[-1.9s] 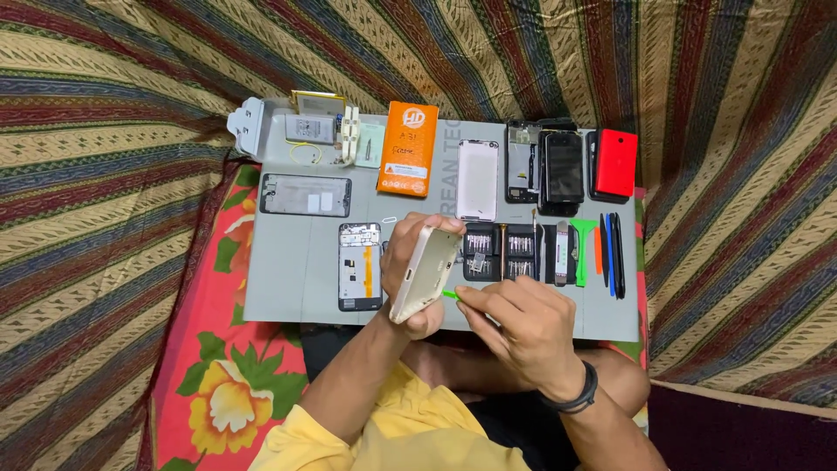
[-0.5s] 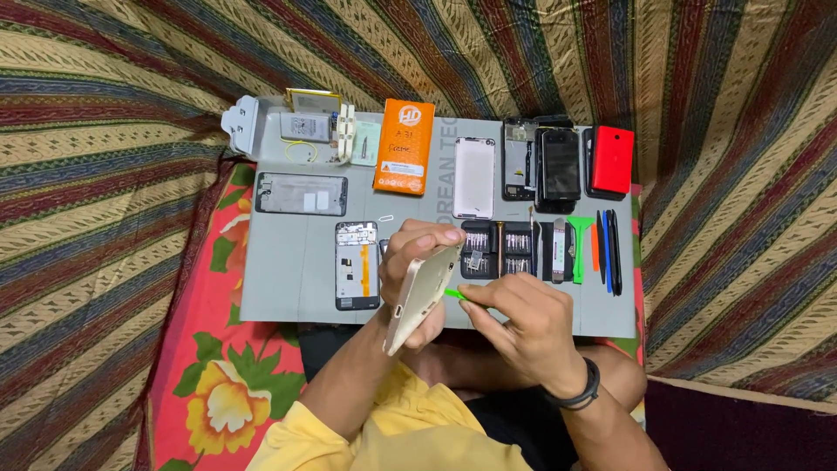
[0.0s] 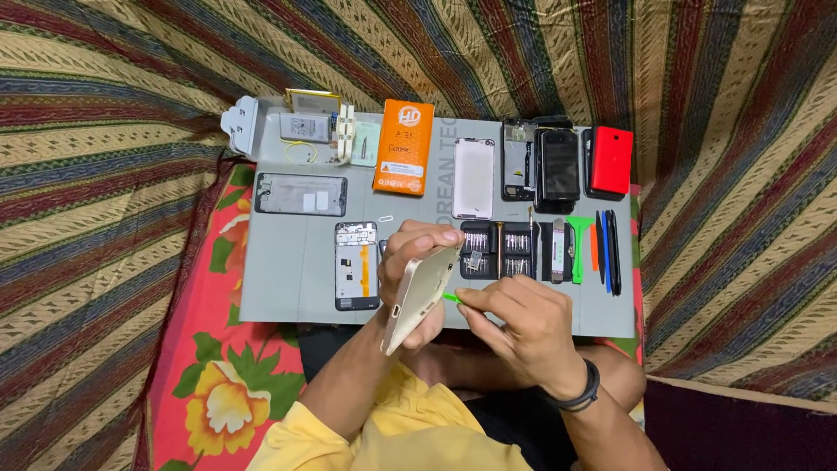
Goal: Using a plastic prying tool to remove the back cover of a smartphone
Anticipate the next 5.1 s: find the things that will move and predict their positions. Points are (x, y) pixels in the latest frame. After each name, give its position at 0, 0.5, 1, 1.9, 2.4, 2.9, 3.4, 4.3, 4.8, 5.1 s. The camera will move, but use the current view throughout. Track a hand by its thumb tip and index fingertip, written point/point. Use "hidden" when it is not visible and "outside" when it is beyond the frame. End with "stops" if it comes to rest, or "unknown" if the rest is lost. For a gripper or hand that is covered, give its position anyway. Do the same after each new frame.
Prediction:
gold smartphone back cover: (421, 296) (420, 296) (417, 319) (423, 326) (423, 325) (419, 313) (423, 298) (427, 289) (425, 273) (424, 258)
slim green plastic pry tool: (455, 300) (454, 301) (462, 308) (464, 303) (461, 300) (456, 299) (456, 298) (468, 304) (460, 294) (467, 282)
left hand: (399, 346)/(427, 248) (398, 343)/(429, 247) (405, 368)/(422, 268) (418, 372)/(426, 278) (419, 373)/(427, 278) (409, 367)/(422, 266) (406, 358)/(436, 252) (397, 338)/(438, 242) (398, 320)/(433, 226) (400, 304)/(422, 210)
right hand: (463, 303)/(461, 296) (462, 302)/(460, 297) (461, 312)/(458, 301) (463, 307)/(461, 298) (462, 303)/(462, 297) (463, 302)/(458, 296) (465, 301)/(459, 298) (465, 304)/(455, 296) (467, 298)/(461, 291) (473, 284)/(469, 279)

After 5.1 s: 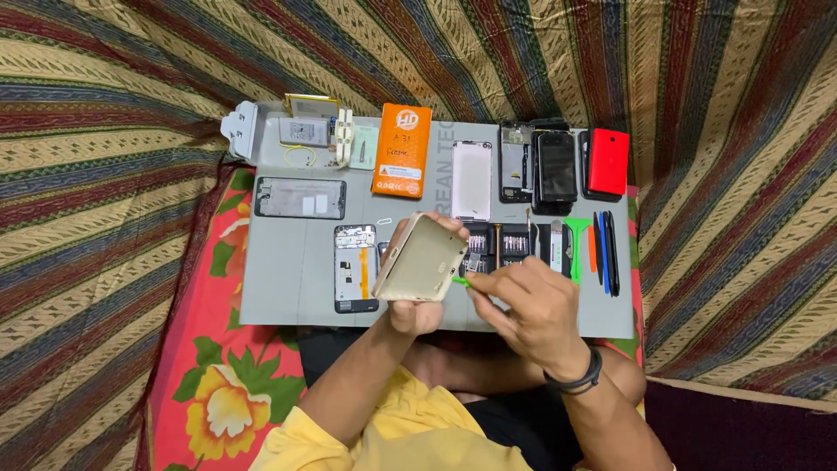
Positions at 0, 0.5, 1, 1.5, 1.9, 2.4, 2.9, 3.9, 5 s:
gold smartphone back cover: (421, 259) (425, 220) (433, 272) (452, 289) (459, 274) (416, 261) (434, 243) (402, 252) (440, 318)
slim green plastic pry tool: (464, 283) (509, 239) (516, 247) (517, 247) (524, 245) (516, 263) (511, 285) hidden (472, 280)
left hand: (398, 305)/(420, 212) (401, 210)/(434, 195) (404, 226)/(465, 257) (430, 242)/(492, 273) (407, 298)/(431, 233) (388, 293)/(417, 213) (387, 216)/(432, 213) (374, 268)/(382, 197) (475, 371)/(422, 266)
right hand: (470, 285)/(466, 280) (516, 248)/(514, 241) (514, 251)/(502, 255) (491, 243)/(493, 245) (506, 241)/(507, 252) (505, 264)/(497, 257) (501, 288)/(506, 272) (462, 302)/(457, 300) (481, 290)/(485, 281)

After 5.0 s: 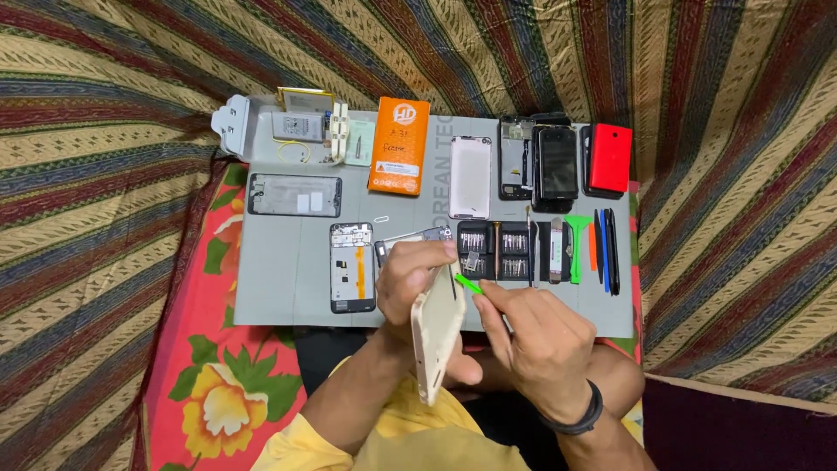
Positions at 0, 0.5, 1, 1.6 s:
gold smartphone back cover: (438, 330) (439, 332) (381, 243) (403, 252)
slim green plastic pry tool: (471, 285) (470, 284) (557, 246) (543, 242)
left hand: (474, 383)/(419, 277) (477, 387)/(418, 282) (375, 233)/(367, 213) (410, 244)/(394, 216)
right hand: (480, 295)/(484, 286) (479, 296)/(479, 286) (555, 254)/(563, 244) (491, 265)/(501, 258)

